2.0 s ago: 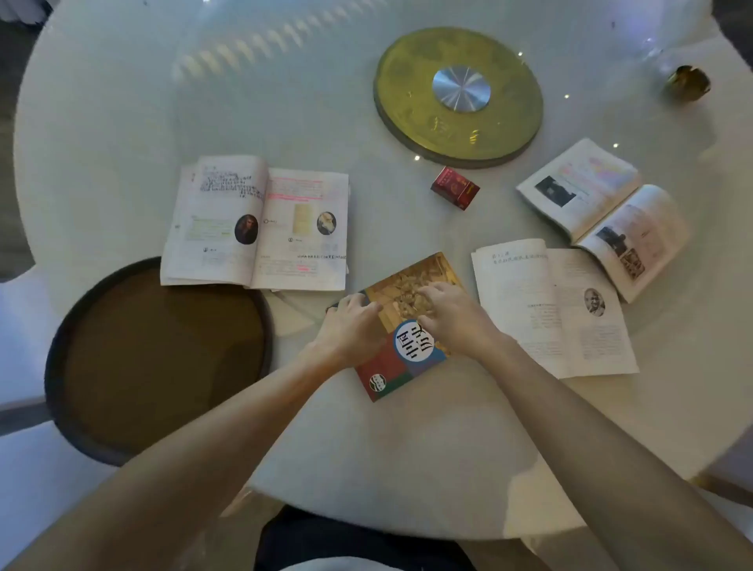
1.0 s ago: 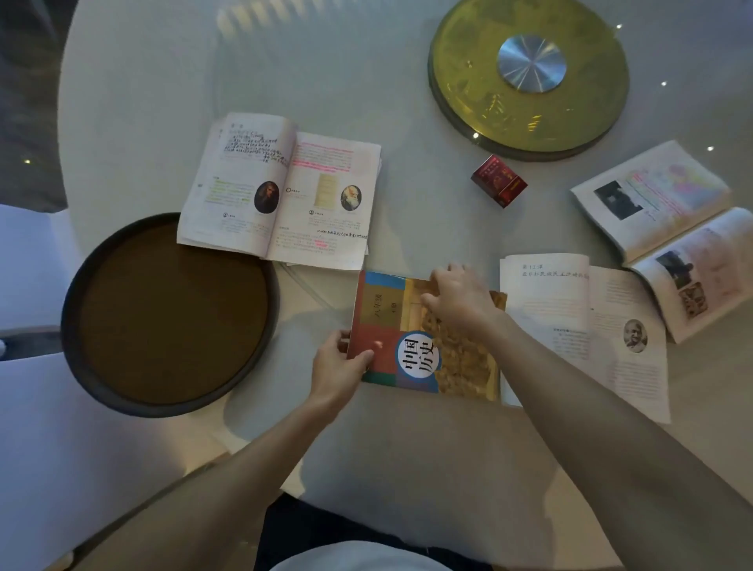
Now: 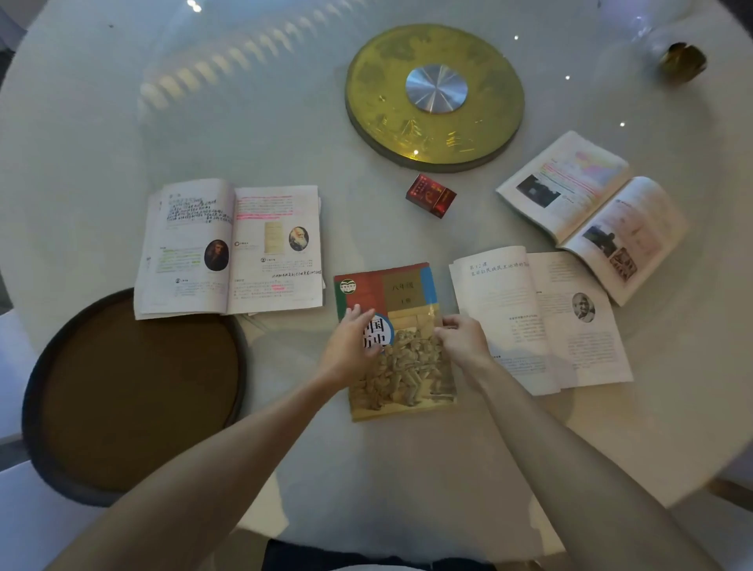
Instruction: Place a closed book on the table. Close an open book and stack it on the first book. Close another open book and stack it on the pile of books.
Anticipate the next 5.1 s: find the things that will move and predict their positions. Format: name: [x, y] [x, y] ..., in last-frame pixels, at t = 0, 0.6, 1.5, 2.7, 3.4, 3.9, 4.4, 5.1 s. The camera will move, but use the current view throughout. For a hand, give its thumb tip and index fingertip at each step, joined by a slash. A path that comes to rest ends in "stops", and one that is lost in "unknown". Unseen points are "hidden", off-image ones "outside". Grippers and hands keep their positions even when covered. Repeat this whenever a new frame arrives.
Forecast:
world history textbook with beige and pink cover: [540, 319] [540, 319] [565, 323] [545, 335] [408, 332] [398, 339] stops
left hand: [378, 345]/[369, 306] [444, 341]/[433, 321] [552, 337]/[533, 338] [501, 353]/[501, 341] [372, 370]/[371, 357] [352, 371]/[343, 366] [434, 312]/[425, 307] [569, 223]/[548, 234]
right hand: [436, 328]/[432, 327] [517, 339]/[512, 333] [608, 366]/[600, 357] [571, 368]/[566, 350] [453, 339]/[450, 345] [441, 354]/[446, 356] [503, 324]/[504, 325] [620, 280]/[625, 283]

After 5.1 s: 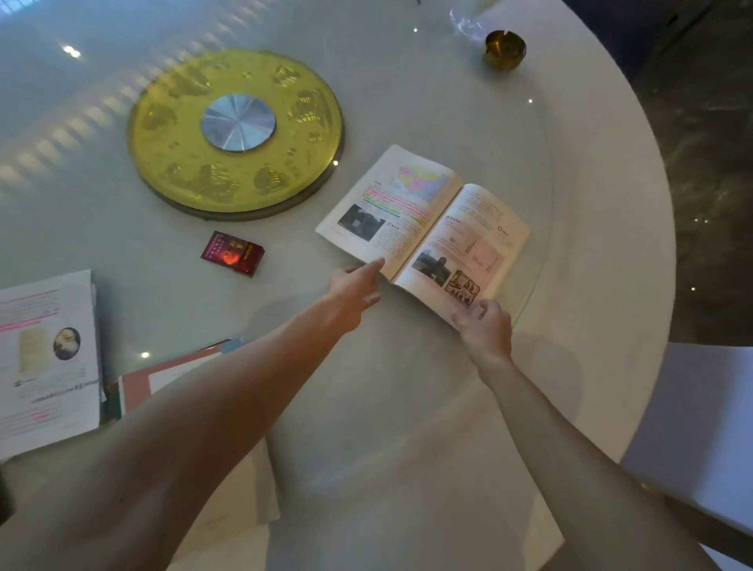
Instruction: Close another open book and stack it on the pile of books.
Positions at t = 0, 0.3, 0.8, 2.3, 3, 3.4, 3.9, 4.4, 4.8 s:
Chinese history textbook with horse chariot cover: [426, 234] [425, 238] [380, 278] [244, 398] [195, 459] [207, 448] [199, 439] [220, 401] [221, 402]
left hand: [384, 259]/[377, 270] [386, 259]/[383, 261] [338, 295]/[341, 282] [167, 488]/[169, 449] [122, 520]/[127, 495] [147, 480]/[144, 458] [151, 464]/[158, 443] [193, 432]/[182, 405] [135, 420]/[123, 397]
right hand: [453, 311]/[466, 309] [451, 306]/[468, 307] [418, 319]/[416, 329] [286, 413]/[282, 410] [247, 441]/[270, 425] [264, 439]/[270, 430] [253, 420]/[256, 425] [259, 396]/[274, 390] [235, 380]/[264, 352]

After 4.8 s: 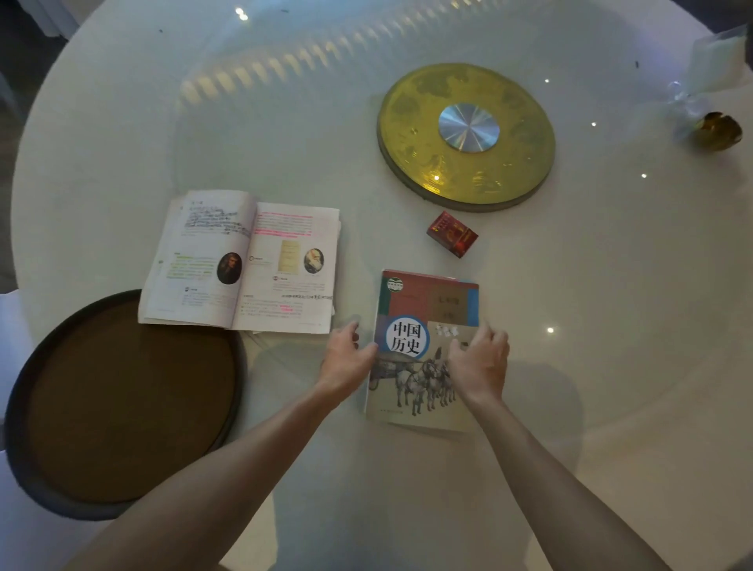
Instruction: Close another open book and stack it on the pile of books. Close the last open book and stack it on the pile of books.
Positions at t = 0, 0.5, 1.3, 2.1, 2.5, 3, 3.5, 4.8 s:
world history textbook with warship cover: [242, 263] [244, 270] [276, 267] [283, 276] [292, 283] [397, 277] [432, 301] [430, 353]
left hand: [369, 339]/[352, 318] [196, 285]/[164, 278] [238, 259]/[237, 272] [250, 273]/[241, 276] [264, 291]/[278, 271] [343, 296]/[357, 273] [388, 307]/[396, 294] [382, 345]/[383, 331]
right hand: [452, 336]/[472, 322] [322, 285]/[341, 281] [325, 275]/[333, 294] [320, 283]/[316, 295] [323, 299]/[329, 302] [422, 309]/[414, 281] [454, 312]/[449, 302] [477, 363]/[478, 379]

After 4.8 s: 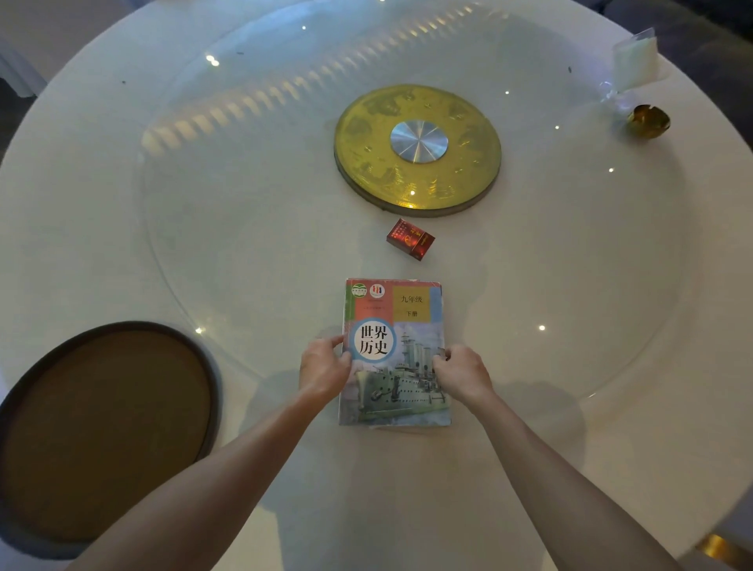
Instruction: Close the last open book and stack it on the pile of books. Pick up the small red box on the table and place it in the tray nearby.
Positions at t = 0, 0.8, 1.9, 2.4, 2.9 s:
small red box: [411, 239] [411, 239] [389, 239] [245, 302] [141, 399]
left hand: [348, 350]/[349, 337] [353, 313]/[337, 306] [371, 235]/[366, 242] [218, 320]/[216, 327] [115, 426]/[111, 433]
right hand: [441, 358]/[443, 372] [444, 327]/[447, 336] [399, 236]/[402, 241] [248, 304]/[246, 302] [135, 389]/[146, 381]

